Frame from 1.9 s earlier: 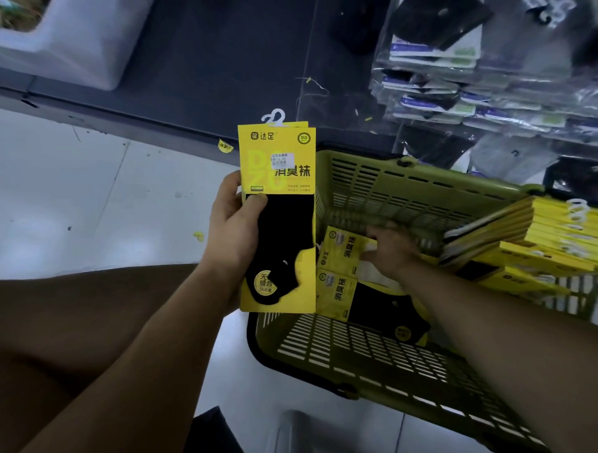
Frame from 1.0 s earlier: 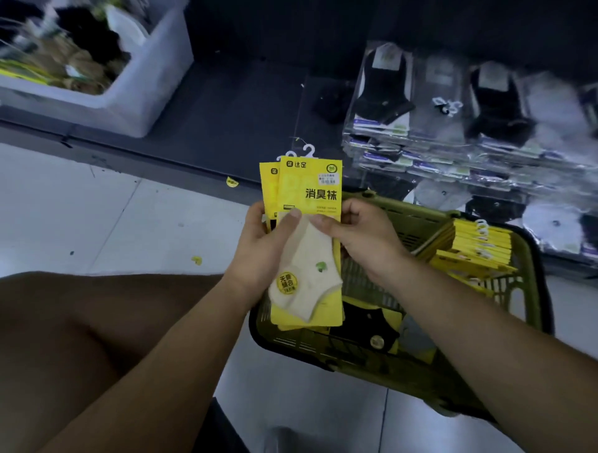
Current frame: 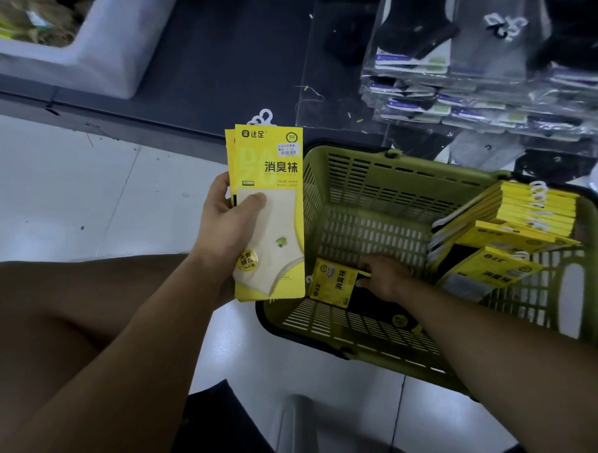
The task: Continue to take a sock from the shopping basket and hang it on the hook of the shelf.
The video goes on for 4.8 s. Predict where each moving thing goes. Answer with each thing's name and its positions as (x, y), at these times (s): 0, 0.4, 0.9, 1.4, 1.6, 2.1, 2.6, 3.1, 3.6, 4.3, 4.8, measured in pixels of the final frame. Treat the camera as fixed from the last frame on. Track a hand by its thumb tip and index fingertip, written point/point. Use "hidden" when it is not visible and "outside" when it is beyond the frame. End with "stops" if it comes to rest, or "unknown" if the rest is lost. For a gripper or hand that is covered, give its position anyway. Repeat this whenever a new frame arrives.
cream sock pack on yellow card: (269, 213) (268, 213) (269, 217) (262, 246) (261, 244) (288, 242) hidden hidden hidden hidden hidden
black sock pack with small green motif: (364, 296) (373, 277) (376, 215) (313, 244) (315, 248) (342, 250) (362, 246) (417, 276) (411, 265) (411, 267) (384, 273)
gray sock pack on yellow card: (477, 278) (477, 278) (477, 278) (477, 278) (477, 278) (477, 278) (477, 278) (479, 303) (465, 303) (478, 310) (428, 282)
left hand: (260, 197)/(252, 178) (259, 198)/(253, 179) (259, 198)/(253, 180) (263, 212)/(272, 198) (295, 205)/(279, 192) (267, 189)/(279, 194) (358, 217)/(335, 188) (411, 244)/(397, 216) (404, 236)/(392, 210) (415, 241)/(404, 211) (432, 230)/(413, 203)
right hand: (354, 281)/(358, 266) (369, 260)/(369, 257) (384, 197)/(377, 186) (323, 217)/(319, 206) (325, 216)/(327, 208) (349, 221)/(339, 204) (384, 211)/(386, 223) (515, 289)/(522, 264) (505, 281)/(510, 270) (518, 242)/(518, 242) (528, 191)/(530, 202)

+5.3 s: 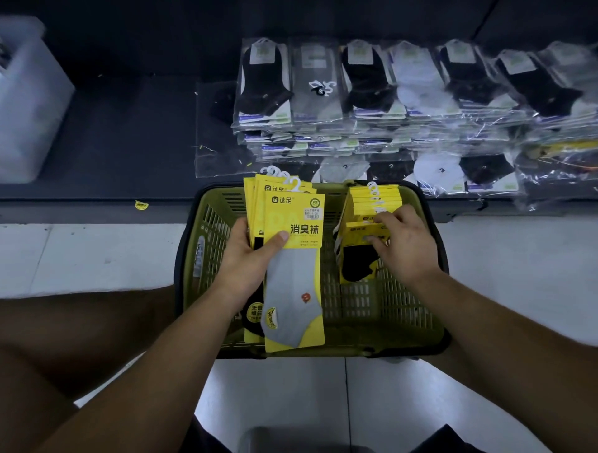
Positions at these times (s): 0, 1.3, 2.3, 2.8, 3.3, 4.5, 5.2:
black sock pack with small green motif: (257, 271) (261, 295) (260, 290) (257, 251) (215, 147) outside outside
gray sock pack on yellow card: (293, 271) (282, 265) (275, 266) (274, 224) (245, 93) outside outside
plain black sock pack on yellow card: (361, 250) (322, 263) (311, 264) (314, 213) (263, 36) outside outside
gray sock pack on yellow card: hidden (370, 256) (377, 257) (397, 226) (335, 66) outside outside
left hand: (282, 231)/(269, 220) (297, 212)/(288, 202) (296, 235)/(275, 214) (300, 173)/(278, 152) (303, 10)/outside unknown
right hand: (371, 239)/(378, 220) (339, 171)/(338, 170) (393, 238)/(392, 232) (396, 104)/(392, 116) outside unknown

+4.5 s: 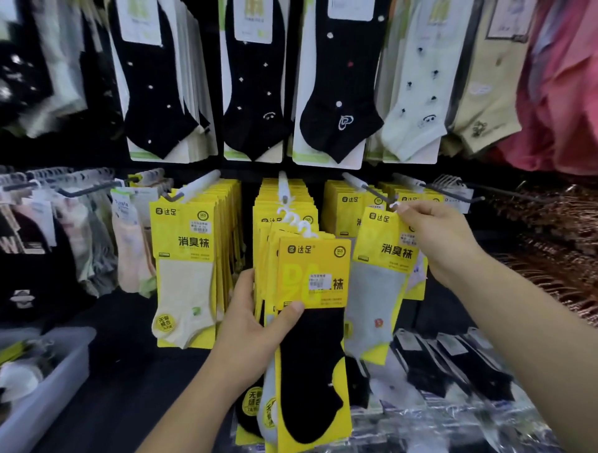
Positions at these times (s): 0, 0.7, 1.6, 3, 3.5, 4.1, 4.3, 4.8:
black sock pack with small green motif: (254, 383) (276, 386) (290, 391) (275, 385) (316, 342) (311, 338) (312, 339) (322, 343)
gray sock pack on yellow card: (272, 346) (294, 342) (314, 353) (324, 345) (386, 331) (385, 284) (379, 280) (378, 262)
plain black sock pack on yellow card: (314, 341) (339, 342) (357, 346) (378, 261) (382, 227) hidden hidden hidden
gray sock pack on yellow card: (380, 283) (368, 257) (376, 257) hidden hidden hidden hidden hidden
left hand: (301, 304)/(283, 270) (323, 305)/(305, 270) (340, 306)/(309, 272) (323, 298)/(301, 273) (326, 293)/(307, 272) (313, 295)/(298, 272) (313, 294)/(298, 270) (323, 297)/(306, 270)
right hand: (397, 203)/(387, 208) (403, 205)/(405, 205) (358, 240)/(357, 243) (391, 221)/(398, 234) (395, 243)/(388, 248) (404, 217)/(406, 213) (400, 212)/(407, 213) (344, 257)/(363, 282)

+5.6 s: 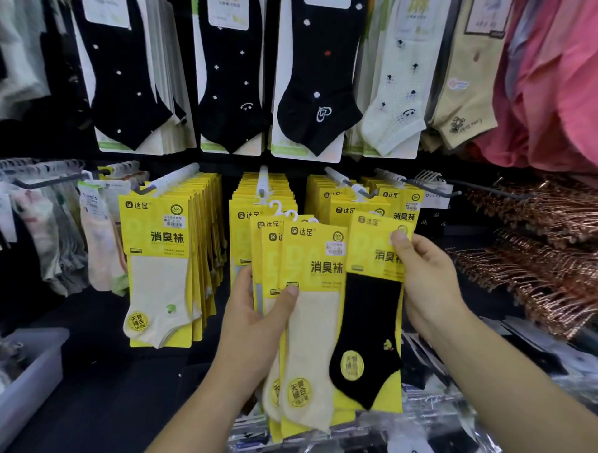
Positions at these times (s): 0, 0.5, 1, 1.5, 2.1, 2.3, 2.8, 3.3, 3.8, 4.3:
cream sock pack on yellow card: (274, 332) (263, 328) (264, 331) hidden hidden hidden (267, 327) (274, 327) (288, 333) (295, 332)
black sock pack with small green motif: (372, 311) (371, 271) (372, 325) (348, 360) (364, 309) (370, 281) (351, 261) (358, 256) stops
cream sock pack on yellow card: (311, 327) (303, 323) (299, 326) (299, 342) (305, 335) (301, 330) (303, 330) (314, 333) (334, 336) (339, 333)
left hand: (292, 286)/(285, 266) (286, 281)/(274, 262) (285, 285)/(277, 266) (315, 304)/(290, 274) (308, 297)/(285, 271) (302, 293)/(278, 269) (301, 293)/(278, 269) (313, 290)/(288, 265) (315, 301)/(294, 273) (320, 299)/(305, 270)
right hand: (394, 233)/(382, 242) (393, 213)/(386, 217) (379, 242)/(371, 242) (350, 252)/(341, 260) (381, 214)/(374, 214) (379, 196)/(371, 199) (360, 196)/(366, 205) (323, 265)/(337, 270) (355, 242)/(360, 236) (369, 223)/(363, 234)

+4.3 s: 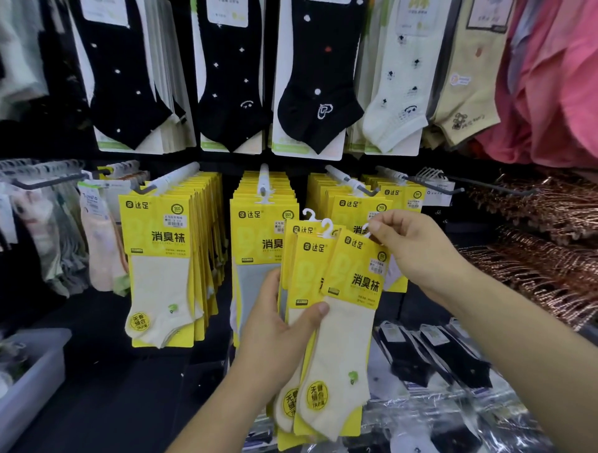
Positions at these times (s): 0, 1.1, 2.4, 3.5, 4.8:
black sock pack with large print on yellow card: hidden hidden (311, 332) (361, 268) hidden
cream sock pack on yellow card: (298, 332) (309, 331) (357, 264) hidden hidden
cream sock pack on yellow card: (342, 332) (361, 257) hidden hidden hidden
gray sock pack on yellow card: hidden hidden hidden (300, 316) (345, 332)
left hand: (323, 298)/(307, 269) (319, 293)/(297, 264) (302, 284)/(305, 264) (297, 281)/(306, 265) (341, 292)/(351, 284)
right hand: (371, 221)/(365, 232) (329, 239)/(344, 255) (375, 220)/(375, 239) (382, 209)/(391, 224) (374, 223)/(371, 233)

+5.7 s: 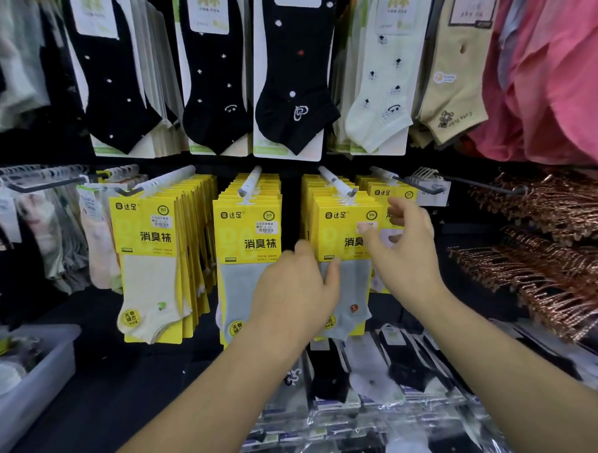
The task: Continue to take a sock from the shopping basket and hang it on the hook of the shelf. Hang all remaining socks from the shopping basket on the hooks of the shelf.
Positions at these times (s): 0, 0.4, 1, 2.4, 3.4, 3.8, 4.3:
gray sock pack on yellow card: (346, 271) (339, 270) (335, 260) (334, 297) stops
left hand: (333, 253)/(309, 262) (333, 213)/(325, 207) (329, 206)/(319, 204) outside outside outside outside
right hand: (363, 223)/(386, 199) (347, 237)/(355, 207) (345, 231)/(350, 212) outside outside outside outside

